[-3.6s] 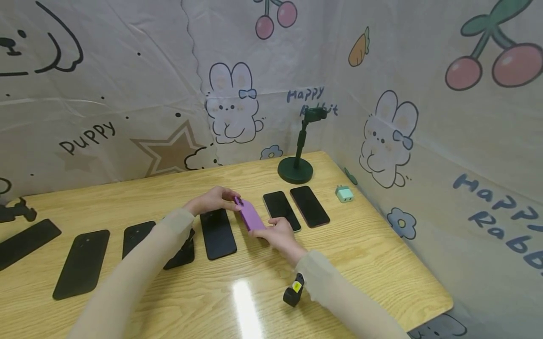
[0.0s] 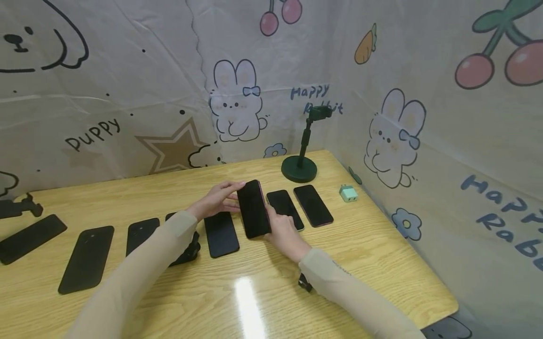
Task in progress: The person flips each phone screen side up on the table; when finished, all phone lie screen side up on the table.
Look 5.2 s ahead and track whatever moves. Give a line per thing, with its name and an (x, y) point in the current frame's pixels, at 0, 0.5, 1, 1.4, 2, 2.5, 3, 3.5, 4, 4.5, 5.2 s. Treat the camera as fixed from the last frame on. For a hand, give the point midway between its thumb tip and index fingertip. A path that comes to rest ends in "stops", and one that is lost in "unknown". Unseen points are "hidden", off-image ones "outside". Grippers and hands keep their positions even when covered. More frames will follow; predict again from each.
left hand: (243, 185) (241, 190) (243, 193) (242, 195) (239, 196) (240, 197) (241, 197) (242, 199) (242, 199) (230, 199) (213, 212)
right hand: (265, 218) (264, 222) (264, 226) (265, 226) (263, 228) (263, 229) (265, 230) (266, 231) (266, 232) (245, 237) (222, 237)

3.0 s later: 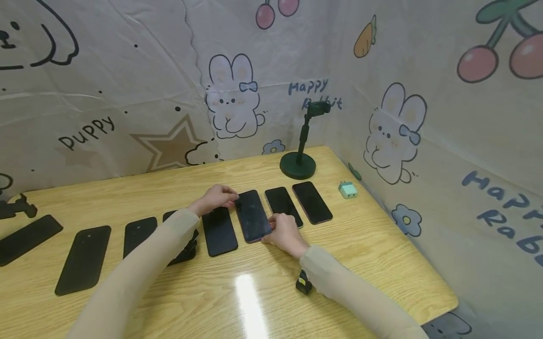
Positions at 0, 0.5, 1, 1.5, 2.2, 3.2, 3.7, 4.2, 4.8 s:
left hand: (239, 195) (240, 196) (240, 196) (228, 197) (211, 210) (209, 216) (208, 217) (208, 218) (213, 211)
right hand: (264, 228) (264, 229) (264, 230) (244, 235) (220, 235) (224, 243) (221, 245) (223, 240) (229, 230)

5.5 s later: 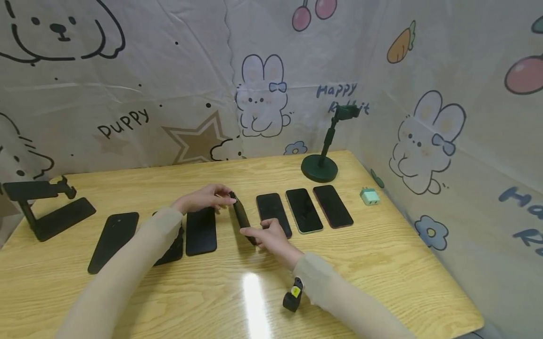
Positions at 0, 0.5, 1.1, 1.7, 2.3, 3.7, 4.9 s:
right hand: (252, 223) (256, 224) (250, 227) (246, 222) (252, 222) (252, 228) (252, 241)

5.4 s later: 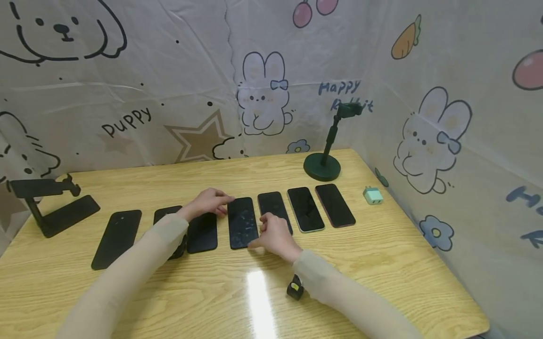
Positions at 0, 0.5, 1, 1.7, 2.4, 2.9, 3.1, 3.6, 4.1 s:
left hand: (232, 197) (233, 197) (232, 198) (216, 192) (201, 201) (200, 206) (200, 204) (197, 205) (199, 211)
right hand: (253, 230) (256, 234) (256, 232) (227, 235) (212, 237) stops

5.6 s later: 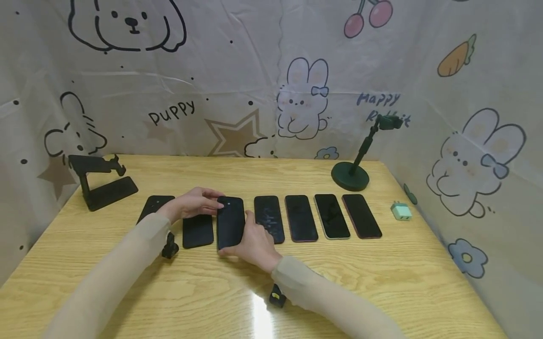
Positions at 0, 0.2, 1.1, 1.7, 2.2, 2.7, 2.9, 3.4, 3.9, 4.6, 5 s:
black phone: (231, 223) (232, 222) (236, 215) (233, 211) (234, 214) (235, 215) (234, 214) (233, 212) (231, 215) stops
left hand: (224, 199) (224, 198) (225, 190) (232, 192) (236, 193) (236, 192) (235, 192) (231, 190) (227, 191) (223, 192) (224, 194)

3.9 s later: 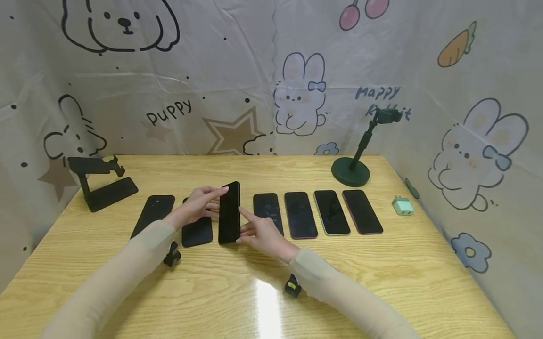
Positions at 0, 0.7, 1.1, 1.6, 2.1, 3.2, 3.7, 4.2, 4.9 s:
left hand: (226, 189) (222, 191) (222, 192) (224, 194) (225, 195) (229, 194) (230, 196) (228, 195) (209, 186)
right hand: (238, 221) (242, 222) (244, 224) (240, 225) (239, 229) (240, 232) (241, 230) (241, 229) (226, 224)

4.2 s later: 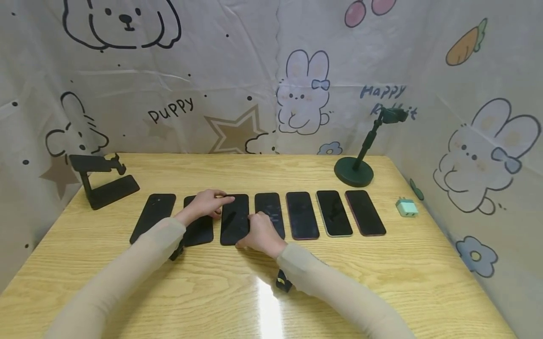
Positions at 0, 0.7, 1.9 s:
left hand: (230, 194) (210, 185) (199, 198)
right hand: (242, 229) (226, 224) (206, 230)

